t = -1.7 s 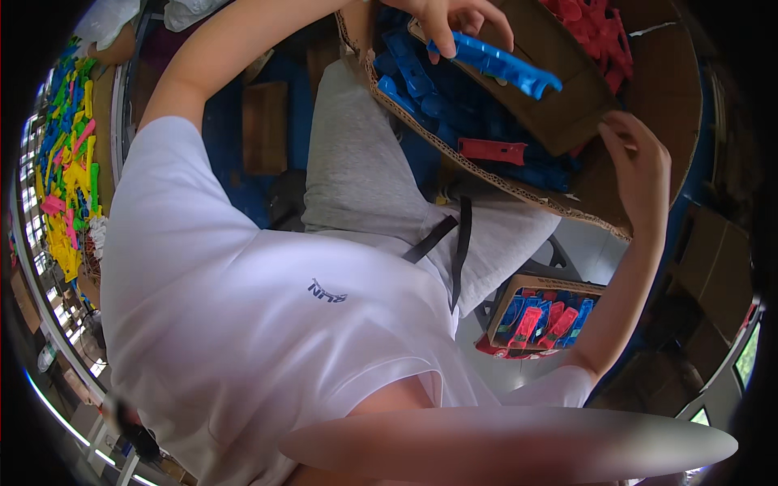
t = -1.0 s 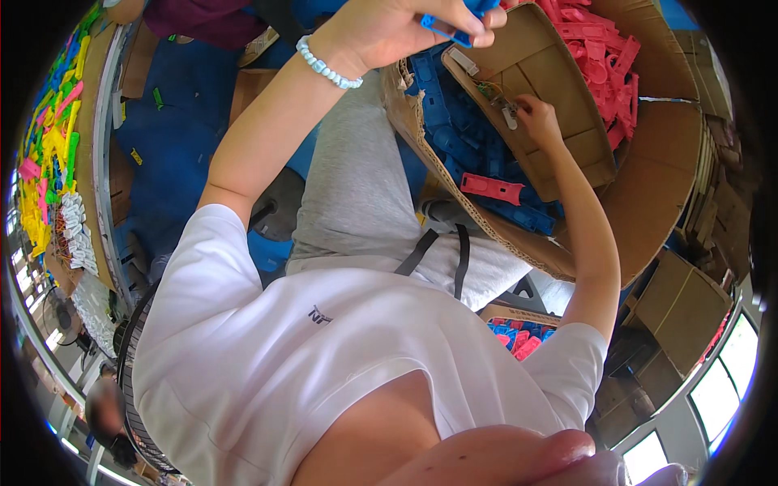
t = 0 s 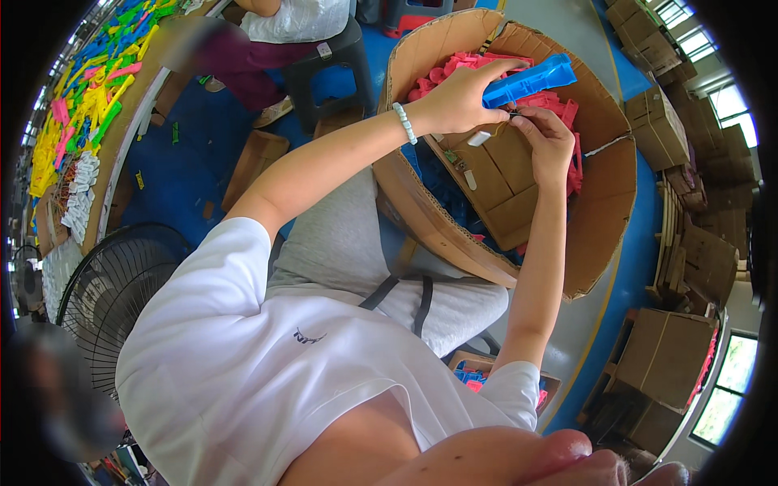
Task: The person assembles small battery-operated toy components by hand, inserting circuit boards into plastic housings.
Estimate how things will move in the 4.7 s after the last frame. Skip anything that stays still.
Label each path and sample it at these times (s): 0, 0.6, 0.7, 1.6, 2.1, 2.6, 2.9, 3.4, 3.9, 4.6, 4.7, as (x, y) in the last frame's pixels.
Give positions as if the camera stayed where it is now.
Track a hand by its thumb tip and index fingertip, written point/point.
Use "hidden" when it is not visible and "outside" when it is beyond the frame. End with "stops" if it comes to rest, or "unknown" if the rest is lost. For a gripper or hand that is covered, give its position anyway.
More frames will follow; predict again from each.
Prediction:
blue plastic toy housing: (530, 81) (531, 73) (531, 71) (539, 73) (542, 83) (537, 98) (544, 101) (550, 102) (553, 107) (546, 102) (539, 87)
green circuit board with wired battery: (512, 114) (526, 119) (528, 117) (541, 114) (531, 116) (523, 111) (532, 110) (538, 113) (541, 118) (540, 112) (538, 99)
left hand: (511, 119)/(529, 70) (524, 121)/(530, 79) (527, 119)/(528, 79) (533, 107)/(531, 81) (540, 67)/(547, 70) (540, 79)/(547, 81) (539, 95)/(550, 82) (541, 101)/(550, 84) (541, 104)/(549, 88) (537, 93)/(540, 74) (532, 80)/(536, 62)
right hand: (518, 119)/(520, 109) (530, 121)/(531, 114) (533, 121)/(536, 114) (550, 120)/(552, 117) (539, 121)/(538, 118) (533, 116)/(534, 116) (542, 116)/(543, 117) (551, 118)/(553, 113) (553, 121)/(555, 114) (557, 119)/(553, 113) (550, 122)/(539, 117)

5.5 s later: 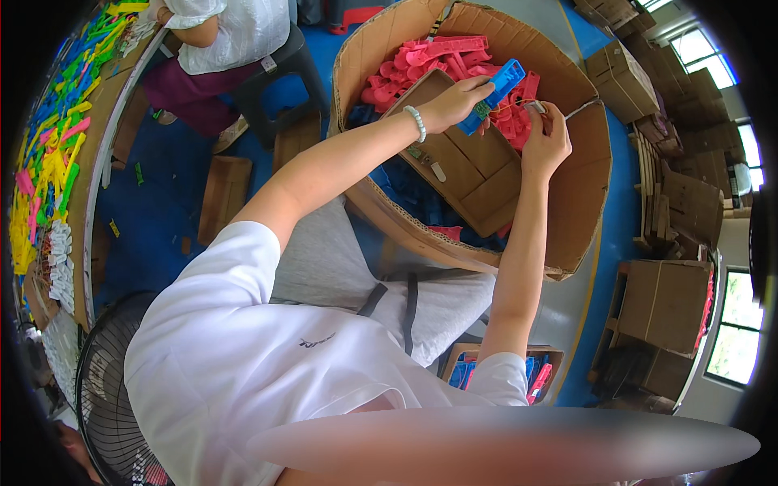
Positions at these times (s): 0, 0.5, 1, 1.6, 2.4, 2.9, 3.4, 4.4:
blue plastic toy housing: (492, 95) (500, 84) (502, 119) (514, 128) (524, 118) (548, 141) (528, 269) hidden
green circuit board with wired battery: (483, 109) (488, 102) (490, 129) (496, 136) (499, 135) (530, 156) (518, 279) hidden
left hand: (495, 87)/(502, 92) (496, 77)/(510, 77) (508, 105)/(512, 121) (513, 106)/(521, 129) (512, 117)/(510, 109) (546, 129)/(552, 123) (529, 263)/(548, 258) (446, 167)/(459, 170)
right hand: (533, 108)/(541, 103) (544, 111)/(547, 106) (547, 104)/(548, 95) (536, 112)/(532, 106) (534, 111)/(539, 103) (563, 164)/(569, 148) (504, 293)/(527, 290) (489, 402)/(496, 400)

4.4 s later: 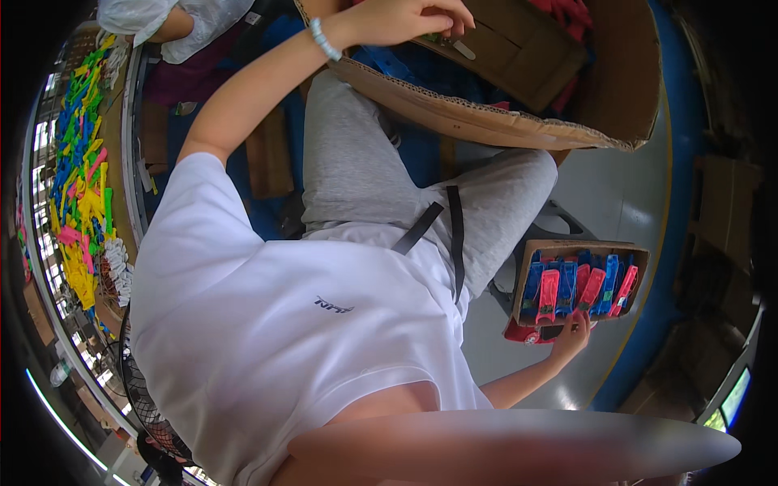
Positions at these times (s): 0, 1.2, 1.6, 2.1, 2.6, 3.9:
green circuit board with wired battery: (445, 40) (462, 25) (512, 20) outside (504, 68) (504, 68)
left hand: (447, 28)/(465, 28) (470, 21)/(469, 18) outside outside outside (471, 119)/(478, 105)
right hand: (571, 315)/(578, 312) (609, 196)/(614, 186) (557, 57)/(571, 32) outside outside outside

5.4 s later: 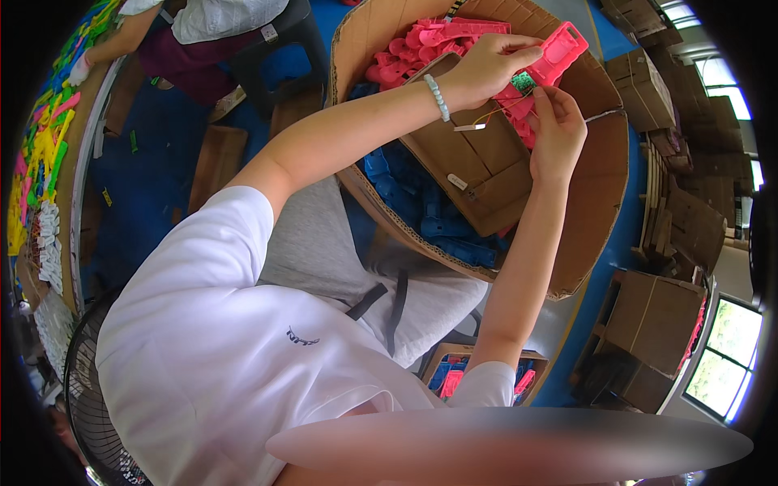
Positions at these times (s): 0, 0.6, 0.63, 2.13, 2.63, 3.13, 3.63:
pink plastic toy housing: (542, 67) (547, 79) (547, 80) (527, 116) (537, 124) (546, 121) (555, 121)
green circuit board with wired battery: (523, 83) (524, 91) (524, 91) (506, 123) (513, 130) stops
left hand: (541, 54)/(546, 45) (525, 74)/(541, 65) (525, 75)/(542, 66) (528, 106)/(534, 112) (532, 109)/(540, 116) (537, 112)/(545, 115) (524, 118)/(529, 100)
right hand: (538, 89)/(538, 86) (538, 95)/(540, 93) (539, 95)/(542, 93) (577, 118)/(585, 117) (570, 114)/(576, 106) (545, 113)/(543, 103) (554, 115)/(561, 103)

